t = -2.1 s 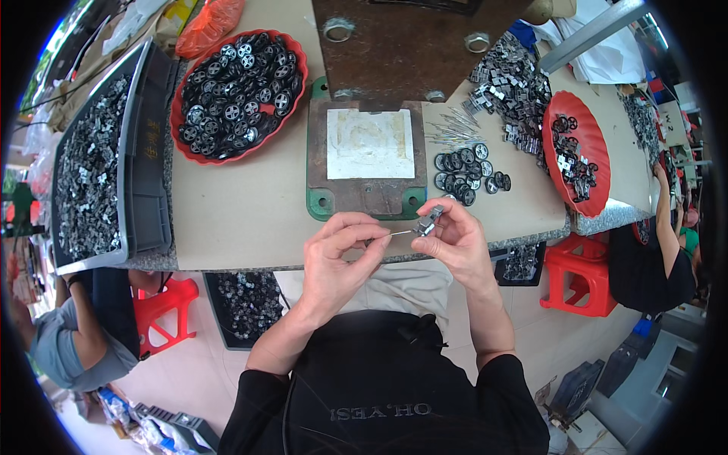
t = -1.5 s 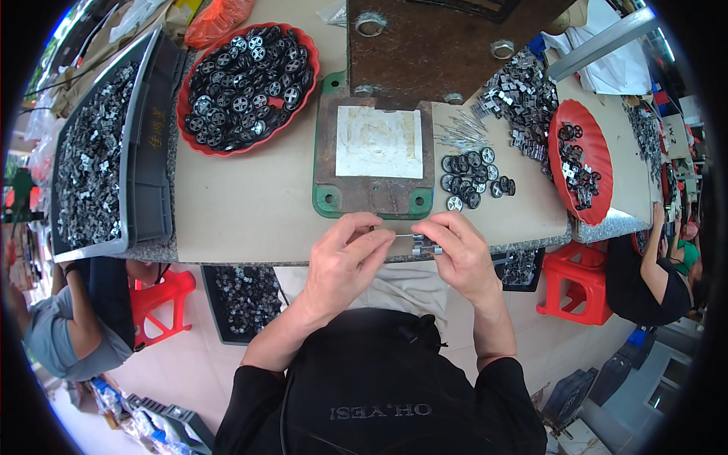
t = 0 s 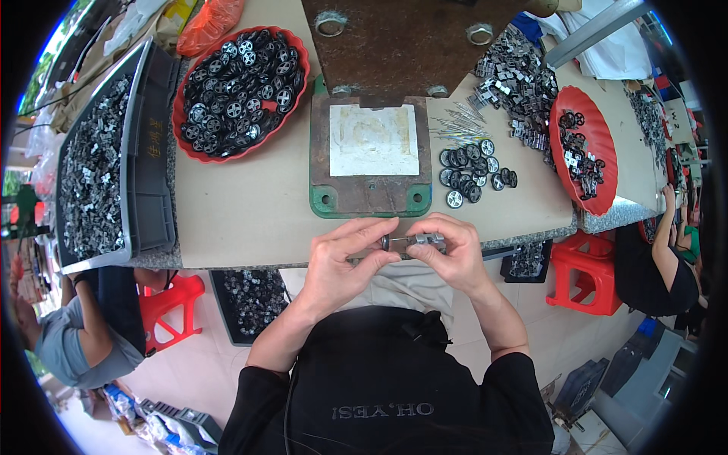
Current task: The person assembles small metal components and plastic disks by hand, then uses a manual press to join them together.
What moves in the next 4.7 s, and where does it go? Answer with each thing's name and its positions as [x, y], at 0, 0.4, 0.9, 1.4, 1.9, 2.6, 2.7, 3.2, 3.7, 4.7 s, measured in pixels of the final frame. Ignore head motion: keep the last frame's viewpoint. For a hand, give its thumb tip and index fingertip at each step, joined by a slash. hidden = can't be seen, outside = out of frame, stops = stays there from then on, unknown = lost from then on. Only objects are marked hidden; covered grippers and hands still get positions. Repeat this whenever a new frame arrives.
small metal chassis piece: [425, 242] [410, 239] [407, 239] [400, 240] [391, 234] stops
black plastic wheel: [454, 199] [454, 199] [454, 199] [454, 199] [454, 199] [454, 213] [440, 218] [420, 239] [417, 238] [414, 231]
left hand: [391, 255]/[395, 219] [389, 252]/[391, 221] [387, 248]/[386, 220] [387, 246]/[389, 218] [387, 240]/[389, 216] [388, 246]/[389, 228] stops
right hand: [412, 246]/[410, 232] [408, 247]/[404, 231] [407, 244]/[406, 229] [406, 244]/[404, 230] [409, 250]/[406, 228] [453, 219]/[454, 212] [443, 222]/[442, 217] [426, 251]/[412, 220] [421, 252]/[410, 218] [426, 241]/[411, 212]

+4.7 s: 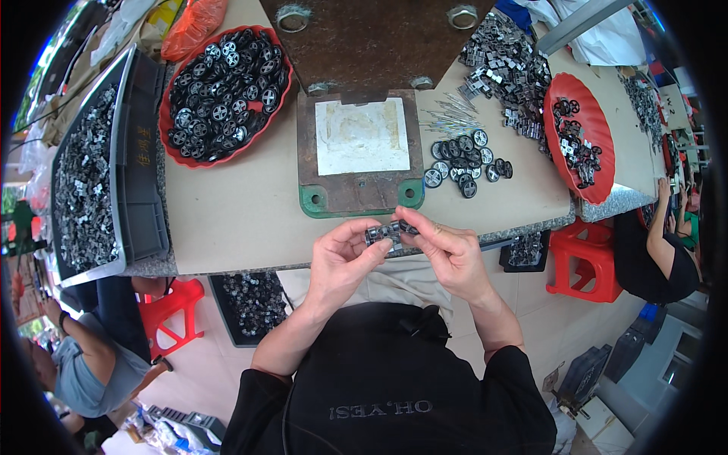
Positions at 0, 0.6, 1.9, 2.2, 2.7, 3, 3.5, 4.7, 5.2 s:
small metal chassis piece: [383, 234] [381, 234] [384, 241] [381, 231] [368, 211] [355, 135] stops
black plastic wheel: [407, 227] [406, 223] [413, 235] [411, 223] [375, 200] [353, 117] stops
left hand: [383, 245]/[381, 225] [383, 246]/[381, 226] [382, 250]/[382, 231] [380, 237]/[377, 216] [371, 223]/[375, 197] [357, 140]/[346, 123] [358, 139]/[350, 125] [362, 138]/[349, 122] [358, 136]/[345, 116]
right hand: [421, 237]/[403, 208] [419, 233]/[407, 203] [412, 242]/[408, 224] [397, 248]/[395, 233] [394, 217]/[389, 196] [396, 166]/[394, 127] [468, 136]/[467, 109] unknown

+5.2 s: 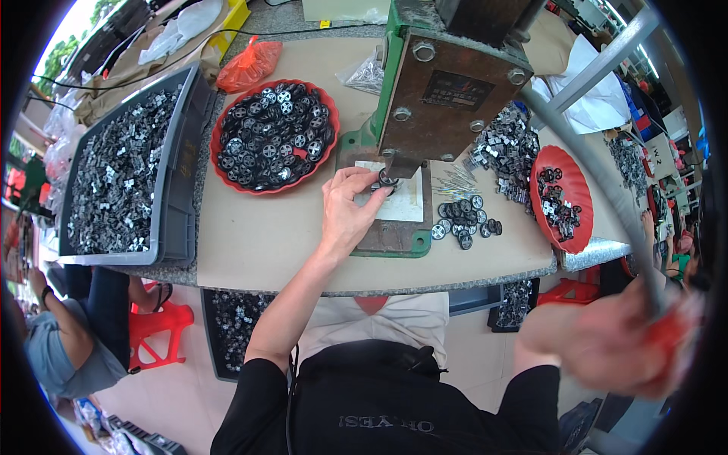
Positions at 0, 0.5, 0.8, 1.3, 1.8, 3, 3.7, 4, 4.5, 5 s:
small metal chassis piece: [383, 188] [383, 225] [404, 243] [411, 254] [419, 258] hidden hidden hidden hidden hidden
black wheel with axle pin: hidden [382, 235] [404, 256] [410, 270] [419, 274] hidden hidden hidden hidden hidden
black plastic wheel: [388, 176] [370, 204] [399, 227] [413, 239] [419, 242] hidden hidden hidden hidden hidden
black plastic wheel: hidden hidden hidden hidden hidden [272, 160] [370, 271] [379, 267] [385, 267] [384, 275]
thin metal axle pin: hidden hidden hidden hidden hidden hidden [468, 180] [471, 181] [393, 267] [391, 273]
left hand: [384, 192]/[376, 174] [371, 223]/[376, 208] [392, 244]/[397, 231] [401, 246]/[400, 242] [408, 253]/[395, 239] [280, 164]/[272, 157] [372, 275]/[379, 255] [371, 265]/[384, 250] [375, 267]/[388, 251] [376, 282]/[386, 256]

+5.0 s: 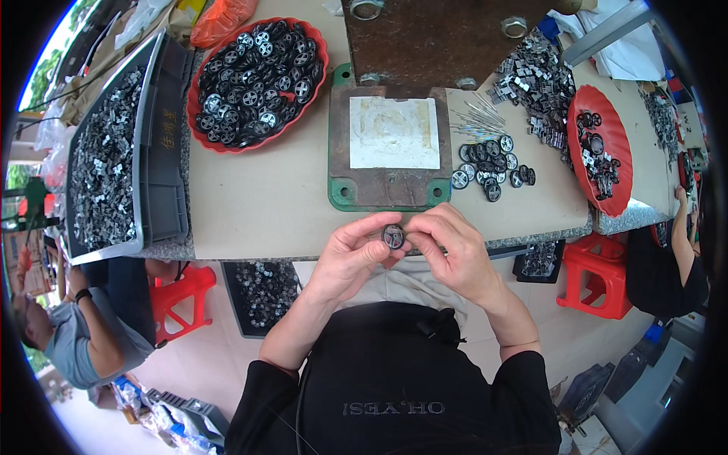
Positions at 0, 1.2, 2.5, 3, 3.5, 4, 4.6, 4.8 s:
thin metal axle pin: [400, 234] [413, 237] [403, 243] [407, 238] [409, 237] [424, 238] stops
small metal chassis piece: hidden hidden [533, 116] [526, 122] [538, 143] [478, 214] [452, 238] [456, 239]
left hand: [382, 246]/[395, 212] [392, 247]/[408, 231] [389, 248]/[391, 235] [393, 242]/[397, 233] [395, 241]/[398, 233] [406, 243]/[410, 233] stops
right hand: [412, 239]/[414, 228] [423, 238]/[428, 235] [531, 127]/[532, 113] [530, 130]/[529, 118] [534, 154]/[534, 131] [479, 215]/[479, 203] [454, 241]/[450, 229] [453, 242]/[449, 230]

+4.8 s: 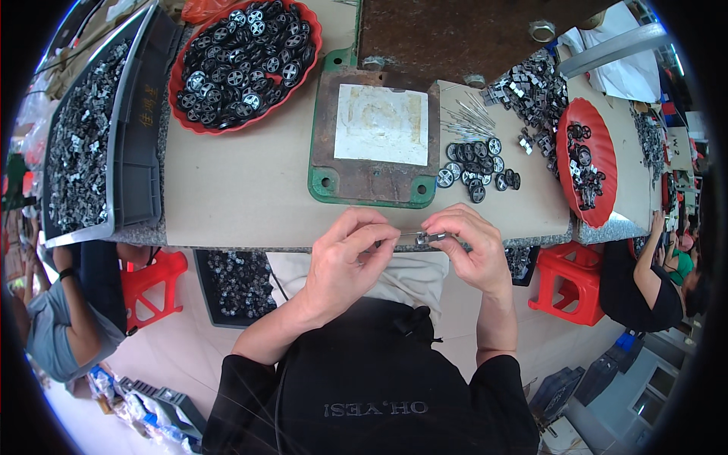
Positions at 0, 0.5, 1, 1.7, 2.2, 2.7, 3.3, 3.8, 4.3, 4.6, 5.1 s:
small metal chassis piece: [438, 239] [419, 244] [406, 236] [401, 237] [385, 236] [385, 239] [393, 234] stops
black plastic wheel: hidden hidden hidden hidden hidden hidden [465, 175] [421, 235] [428, 231] [427, 233] [421, 229]
right hand: [435, 241]/[432, 229] [424, 247]/[421, 236] [409, 244]/[413, 226] [404, 247]/[406, 229] [488, 131]/[491, 124] [474, 148]/[478, 139] [462, 174]/[460, 169] [430, 243]/[409, 217] [432, 244]/[416, 217] [433, 242]/[414, 216] [422, 240]/[410, 217]

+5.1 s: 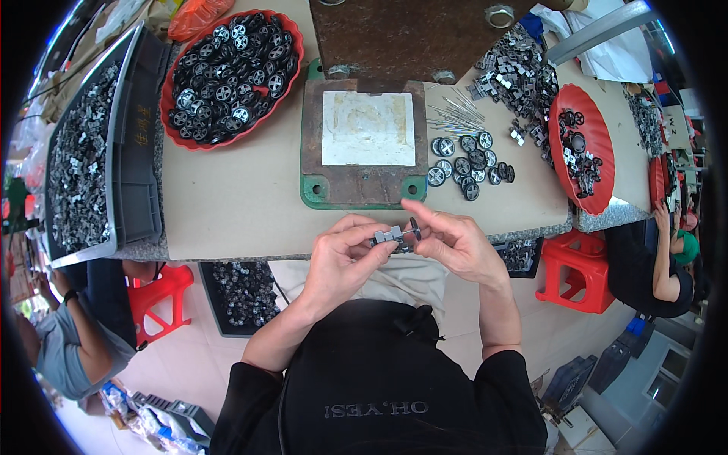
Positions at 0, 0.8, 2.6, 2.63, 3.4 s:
small metal chassis piece: [391, 239] [389, 238] [379, 224] [377, 218] [369, 119]
black plastic wheel: [415, 229] [409, 223] [380, 210] [376, 202] [365, 104]
left hand: [389, 245]/[392, 229] [388, 246]/[391, 227] [381, 233]/[383, 212] [378, 226]/[379, 205] [365, 125]/[356, 109]
right hand: [416, 240]/[403, 217] [410, 230]/[403, 223] [398, 239]/[400, 224] [397, 234]/[400, 220] [429, 208]/[428, 198]

